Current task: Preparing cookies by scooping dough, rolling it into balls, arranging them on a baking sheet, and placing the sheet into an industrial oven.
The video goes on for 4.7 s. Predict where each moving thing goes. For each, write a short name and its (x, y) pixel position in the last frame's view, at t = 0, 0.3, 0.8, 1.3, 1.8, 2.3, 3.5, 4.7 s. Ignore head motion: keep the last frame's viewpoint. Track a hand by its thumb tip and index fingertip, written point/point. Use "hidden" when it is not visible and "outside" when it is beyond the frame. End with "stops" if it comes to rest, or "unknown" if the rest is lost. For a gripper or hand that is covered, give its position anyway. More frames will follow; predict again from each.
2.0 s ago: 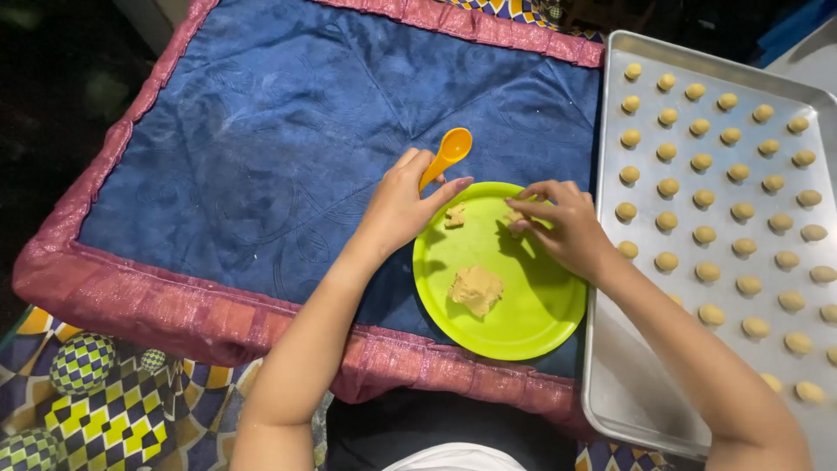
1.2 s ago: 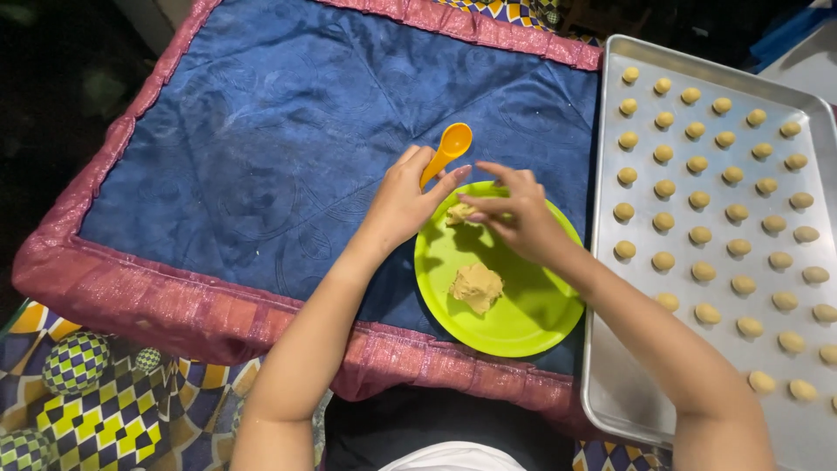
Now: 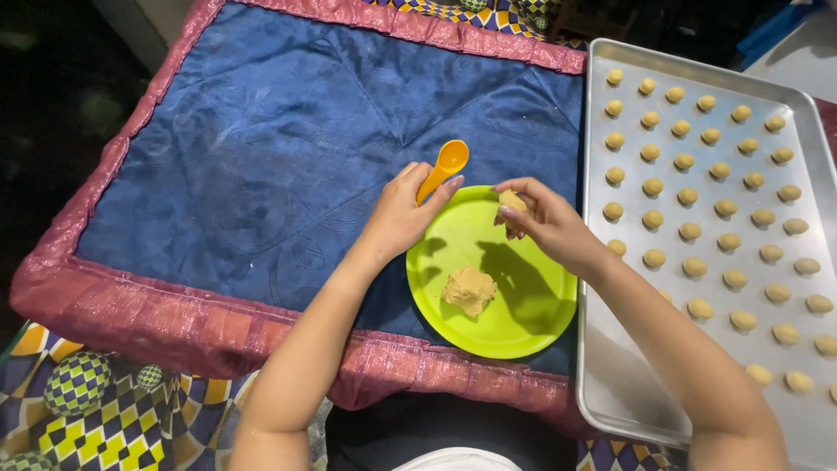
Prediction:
orange measuring spoon: (445, 166) (451, 174) (458, 179) (494, 214) (507, 230) (504, 238) (500, 223) (504, 235)
small cookie dough ball: (511, 203) (524, 211) (527, 217) (542, 204) (529, 219) (522, 233) (520, 214) (527, 220)
left hand: (457, 182)/(437, 195) (463, 190)/(441, 201) (456, 191)/(456, 203) (481, 222)/(496, 227) (493, 237)/(509, 238) (500, 249)/(515, 247) (490, 231)/(507, 232) (496, 230)/(506, 250)
right hand: (504, 210)/(493, 186) (516, 211)/(501, 209) (515, 227)/(499, 208) (543, 214)/(524, 171) (533, 213)/(514, 184) (524, 225)/(504, 222) (533, 207)/(518, 182) (507, 232)/(508, 214)

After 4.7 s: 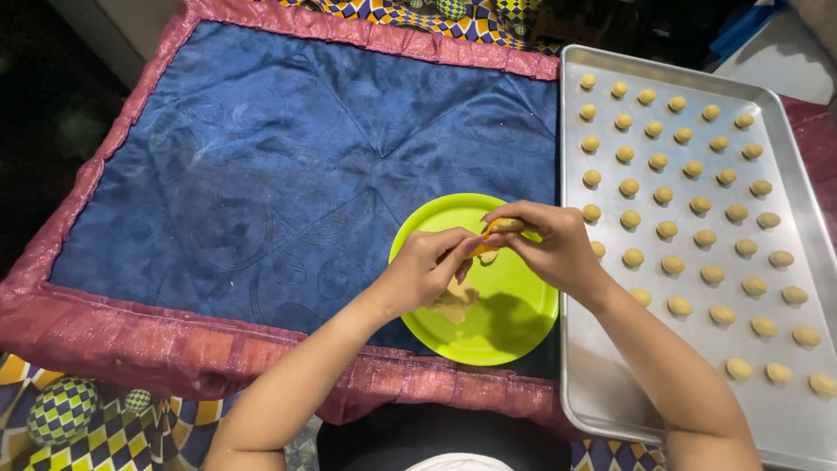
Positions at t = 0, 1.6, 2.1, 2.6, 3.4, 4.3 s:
orange measuring spoon: (483, 242) (456, 256) stops
left hand: (474, 237)/(485, 257) (571, 161)/(569, 109) (494, 129)/(522, 102) (529, 218)/(589, 163) (565, 203)/(611, 186) (544, 179)/(601, 160)
right hand: (486, 239)/(485, 221) (528, 242)/(506, 166) (515, 264)/(500, 151) (523, 256)/(493, 155) (502, 314)/(465, 203) (529, 266)/(508, 148)

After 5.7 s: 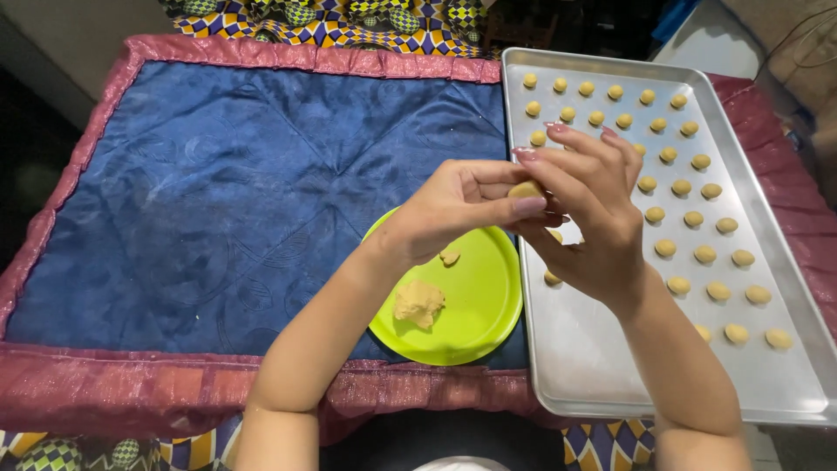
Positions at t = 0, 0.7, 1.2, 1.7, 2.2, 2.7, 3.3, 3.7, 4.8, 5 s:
small cookie dough ball: (526, 194) (518, 200) (517, 205) (619, 242) (696, 269) (652, 329) stops
left hand: (535, 205)/(559, 187) (539, 218)/(544, 177) (534, 220)/(553, 189) (534, 220)/(551, 186) (562, 243)/(591, 218) (573, 268)/(591, 246) (572, 265)/(590, 246) (569, 266)/(587, 248) (563, 273)/(583, 260) (566, 277)/(588, 265)
right hand: (512, 200)/(525, 171) (513, 204)/(540, 180) (509, 214)/(539, 190) (520, 214)/(531, 204) (677, 295)/(670, 252) (642, 342)/(641, 317) (679, 321)/(628, 274) (718, 333)/(668, 282) (807, 374)/(766, 331) (771, 368)/(734, 326)

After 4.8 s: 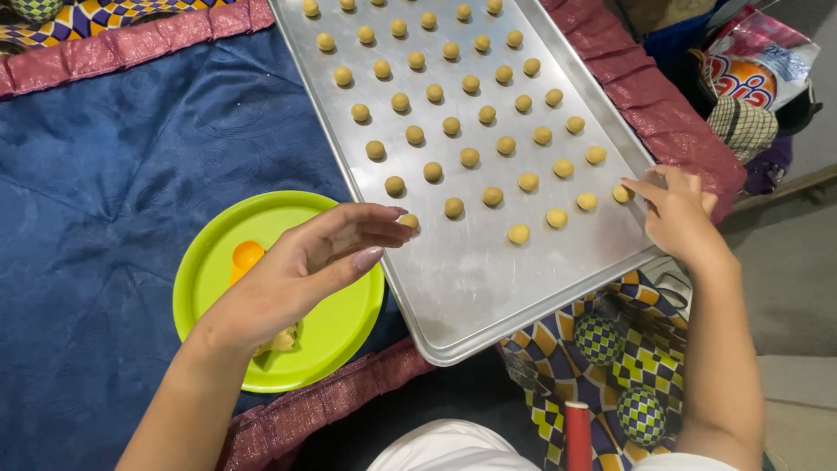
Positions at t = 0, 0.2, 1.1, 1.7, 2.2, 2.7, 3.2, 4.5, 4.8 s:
orange measuring spoon: (243, 263) (243, 263) (243, 263) (243, 263) (243, 263) (242, 283) (184, 249) (190, 247) (162, 242)
large lump of dough: (279, 340) (279, 340) (279, 340) (279, 340) (279, 340) (279, 340) (266, 332) hidden (240, 309)
left hand: (376, 254)/(401, 222) (380, 256)/(406, 226) (384, 259)/(411, 229) (376, 272)/(405, 236) (255, 268)/(253, 255) (264, 272)/(224, 264) (193, 250)/(147, 219) (185, 242)/(193, 212) (167, 240)/(170, 206)
right hand: (659, 208)/(621, 184) (632, 216)/(595, 192) (624, 195)/(584, 169) (577, 246)/(532, 214) (544, 231)/(519, 195) (338, 289)/(321, 274) (282, 346)/(254, 316) (330, 335)/(315, 325) (243, 300)/(222, 289)

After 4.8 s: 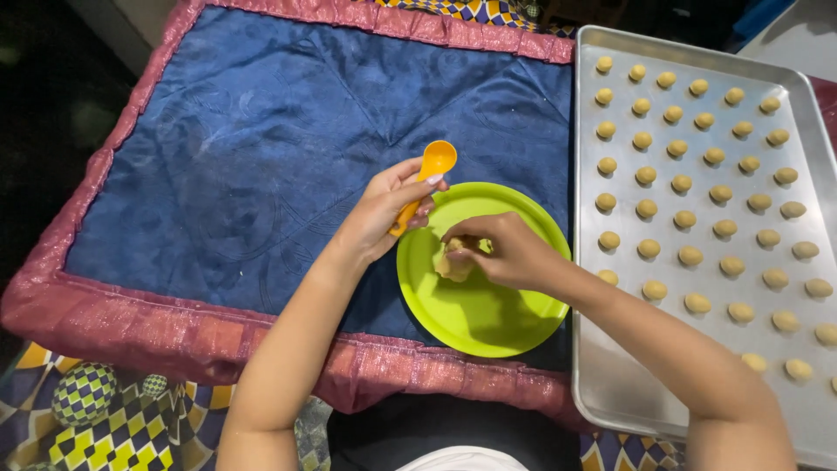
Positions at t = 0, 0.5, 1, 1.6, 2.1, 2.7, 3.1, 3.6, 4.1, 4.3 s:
large lump of dough: (452, 262) (449, 258) (453, 254) (445, 250) (443, 255) (448, 287) (459, 299) stops
right hand: (454, 256)/(442, 239) (450, 246)/(434, 234) (455, 230)/(442, 216) (495, 256)/(484, 226) (432, 245)/(434, 234) (439, 293)/(443, 287) (453, 290)/(447, 283) (495, 249)/(481, 238) (496, 233)/(487, 218) (488, 260)/(476, 230)

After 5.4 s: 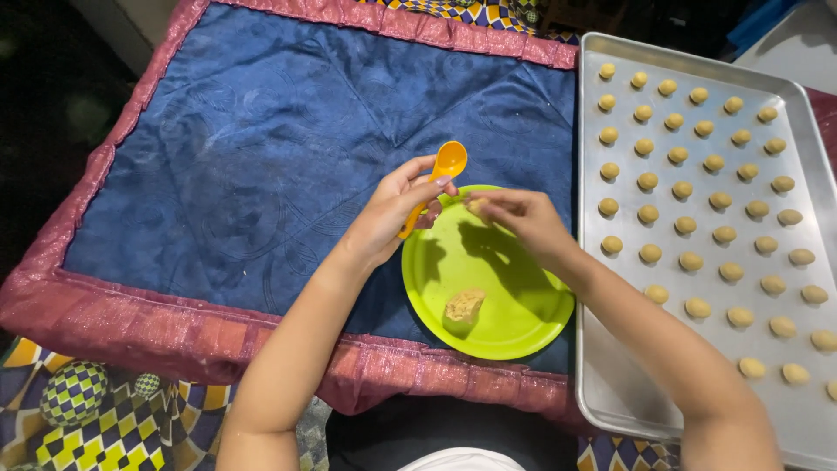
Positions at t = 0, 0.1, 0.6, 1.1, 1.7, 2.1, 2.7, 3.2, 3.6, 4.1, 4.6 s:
orange measuring spoon: (437, 182) (436, 182) (435, 186) (442, 193) (486, 222) (490, 229) (494, 235) (486, 215) (492, 226) stops
small piece of dough: (477, 205) (491, 206) (508, 218) (523, 215) (507, 210) (514, 220) (514, 223) (510, 204) (513, 216) stops
left hand: (447, 180)/(450, 159) (447, 181)/(450, 159) (446, 182)/(448, 162) (450, 186)/(461, 188) (481, 224)/(489, 242) (481, 233)/(492, 242) (488, 245)/(497, 248) (482, 226)/(496, 233) (486, 233)/(500, 241) (480, 212)/(471, 262) (479, 216)/(478, 250)
right hand: (476, 209)/(466, 196) (497, 193)/(477, 187) (505, 221)/(489, 214) (525, 217)/(509, 208) (504, 224)/(496, 194) (529, 207)/(500, 175) (501, 231)/(492, 224) (505, 215)/(502, 179) (523, 194)/(509, 197) (502, 233)/(488, 199) (501, 235)/(493, 193)

